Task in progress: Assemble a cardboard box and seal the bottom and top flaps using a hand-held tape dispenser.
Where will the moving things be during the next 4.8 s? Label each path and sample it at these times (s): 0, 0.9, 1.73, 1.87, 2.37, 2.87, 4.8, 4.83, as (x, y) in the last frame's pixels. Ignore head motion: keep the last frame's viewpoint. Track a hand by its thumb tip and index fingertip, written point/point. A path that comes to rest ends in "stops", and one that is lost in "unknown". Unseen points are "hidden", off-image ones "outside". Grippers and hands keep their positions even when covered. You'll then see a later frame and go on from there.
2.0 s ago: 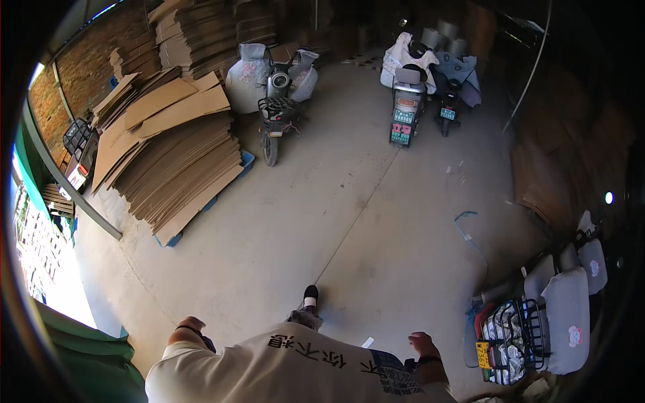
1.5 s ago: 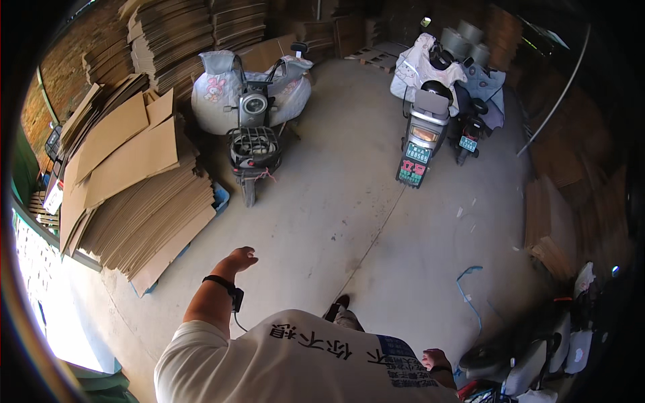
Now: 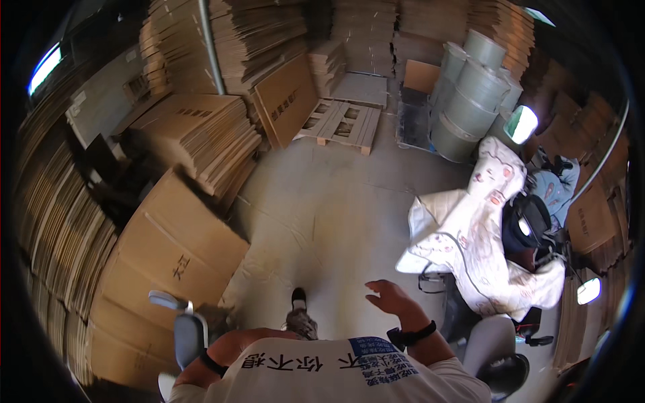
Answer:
left hand: (292, 340)/(295, 318) (302, 102)/(296, 101) (348, 61)/(345, 62) (348, 52)/(344, 53) (364, 45)/(363, 45) (390, 44)/(390, 44) (395, 36)/(398, 34) (394, 37)/(398, 35)
right hand: (370, 296)/(371, 283) (387, 102)/(389, 100) (398, 63)/(400, 62) (399, 55)/(401, 53) (405, 53)/(407, 53) (407, 54)/(410, 55) (420, 25)/(423, 29) (420, 24)/(423, 27)

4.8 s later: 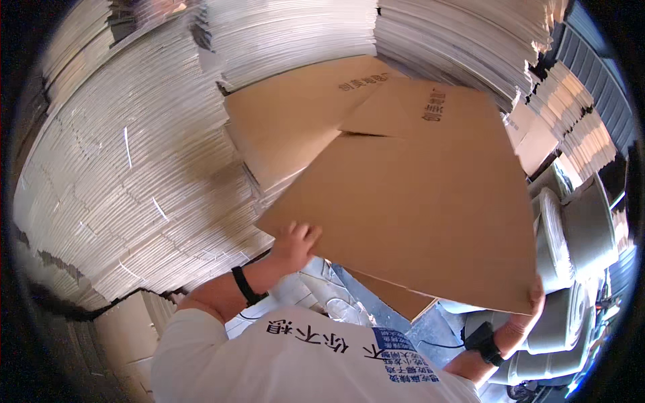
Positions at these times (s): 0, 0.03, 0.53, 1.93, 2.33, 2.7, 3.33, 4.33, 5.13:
large brown printed cardboard box: (418, 191) (422, 193) (436, 187) (238, 302) (255, 310) (239, 320) (261, 365) outside hidden
left hand: (311, 253)/(318, 230) (313, 260)/(320, 237) (284, 283)/(281, 266) (164, 351)/(146, 334) (186, 384)/(175, 376) outside outside (463, 380)/(462, 373) (502, 391)/(501, 386)
right hand: (536, 287)/(527, 270) (543, 289)/(535, 272) (583, 195)/(581, 176) (170, 346)/(148, 328) (286, 270)/(267, 253) (266, 277)/(256, 263) (286, 342)/(271, 332) outside unknown

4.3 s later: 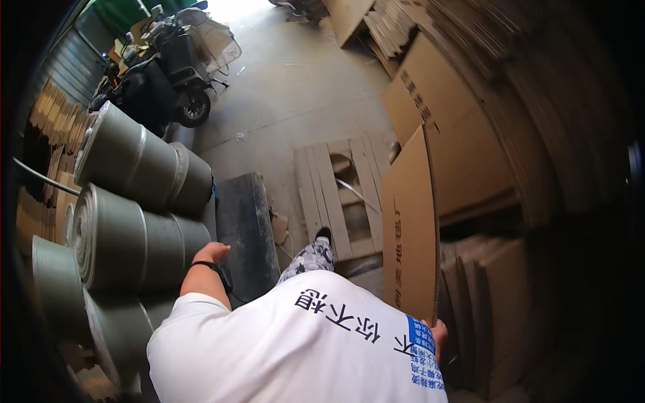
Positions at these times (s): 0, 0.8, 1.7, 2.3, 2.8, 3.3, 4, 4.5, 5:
large brown printed cardboard box: (410, 237) (337, 51) (289, 11) outside outside outside outside outside outside
left hand: (236, 245)/(235, 251) (208, 163)/(206, 171) (261, 11)/(260, 12) (243, 2)/(241, 5) outside (216, 7)/(213, 9) (205, 9)/(204, 11) outside (204, 3)/(203, 5)
right hand: (423, 326)/(433, 326) (368, 76)/(376, 74) (309, 11)/(315, 11) outside outside outside outside outside outside

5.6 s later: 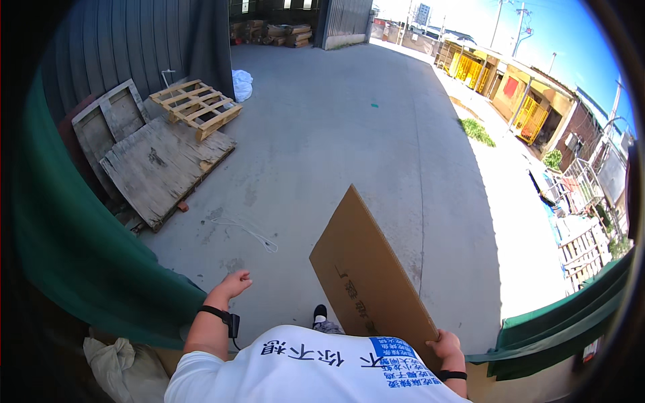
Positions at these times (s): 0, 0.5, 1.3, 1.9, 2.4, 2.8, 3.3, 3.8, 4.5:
large brown printed cardboard box: (370, 280) (344, 167) (318, 97) (303, 75) (296, 61) (292, 55) (281, 52) (264, 47) (240, 45)
left hand: (250, 286)/(246, 277) (224, 238)/(219, 241) (248, 140)/(245, 144) (269, 79)/(266, 81) (255, 89)/(253, 91) (260, 67)/(258, 69) (252, 69)/(251, 71) (242, 60)/(241, 61) (232, 60)/(230, 62)
right hand: (427, 345)/(435, 338) (387, 194)/(393, 193) (343, 100)/(347, 100) (325, 75)/(327, 74) (313, 61)/(315, 60) (305, 54)/(307, 54) (292, 51)/(293, 51) (276, 45)/(276, 44) (251, 42)/(252, 41)

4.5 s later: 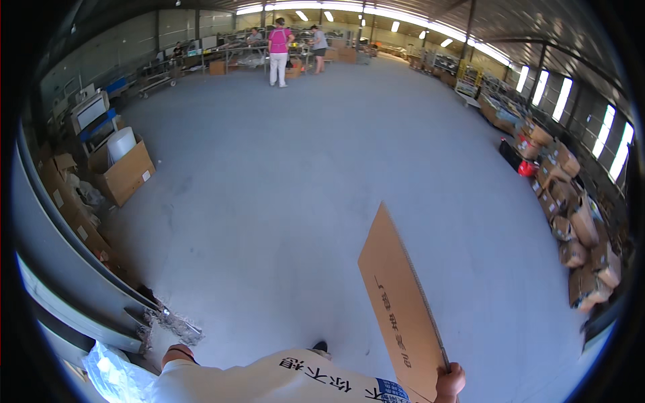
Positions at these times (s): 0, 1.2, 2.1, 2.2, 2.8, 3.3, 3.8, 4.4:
large brown printed cardboard box: (403, 307) (391, 119) (375, 87) (374, 83) (369, 68) (368, 63) (365, 60) (363, 55)
left hand: (192, 357)/(190, 353) (329, 135)/(323, 137) (350, 76)/(346, 73) (358, 72)/(356, 67) (367, 66)/(367, 65) (367, 61)/(366, 61) (363, 55)/(362, 55) (359, 54)/(358, 54)
right hand: (440, 369)/(449, 368) (431, 132)/(434, 130) (400, 91)/(401, 89) (397, 86)/(398, 85) (383, 73)/(383, 73) (380, 65)/(381, 64) (387, 67)/(388, 66) (381, 56)/(381, 55)

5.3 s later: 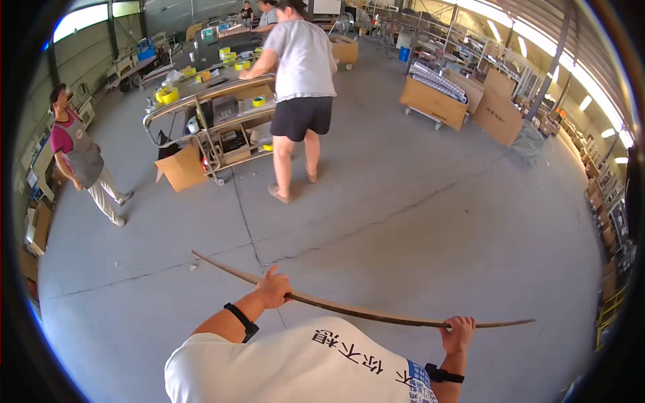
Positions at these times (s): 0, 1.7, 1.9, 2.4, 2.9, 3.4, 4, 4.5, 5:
large brown printed cardboard box: (358, 312) (376, 112) (362, 100) (344, 92) (341, 96) (341, 93) (341, 86) (333, 85) (335, 88)
left hand: (291, 303)/(287, 300) (347, 130)/(344, 129) (341, 117)/(338, 117) (336, 105)/(334, 106) (341, 102)/(333, 109) (336, 99)/(332, 100) (313, 83)/(312, 85) (311, 89)/(300, 93) (329, 99)/(327, 101)
right hand: (442, 331)/(448, 326) (390, 101)/(389, 98) (376, 89)/(375, 87) (362, 83)/(361, 81) (357, 80)/(362, 78) (363, 80)/(367, 80) (372, 81)/(371, 80) (376, 83)/(374, 86) (373, 94)/(373, 98)

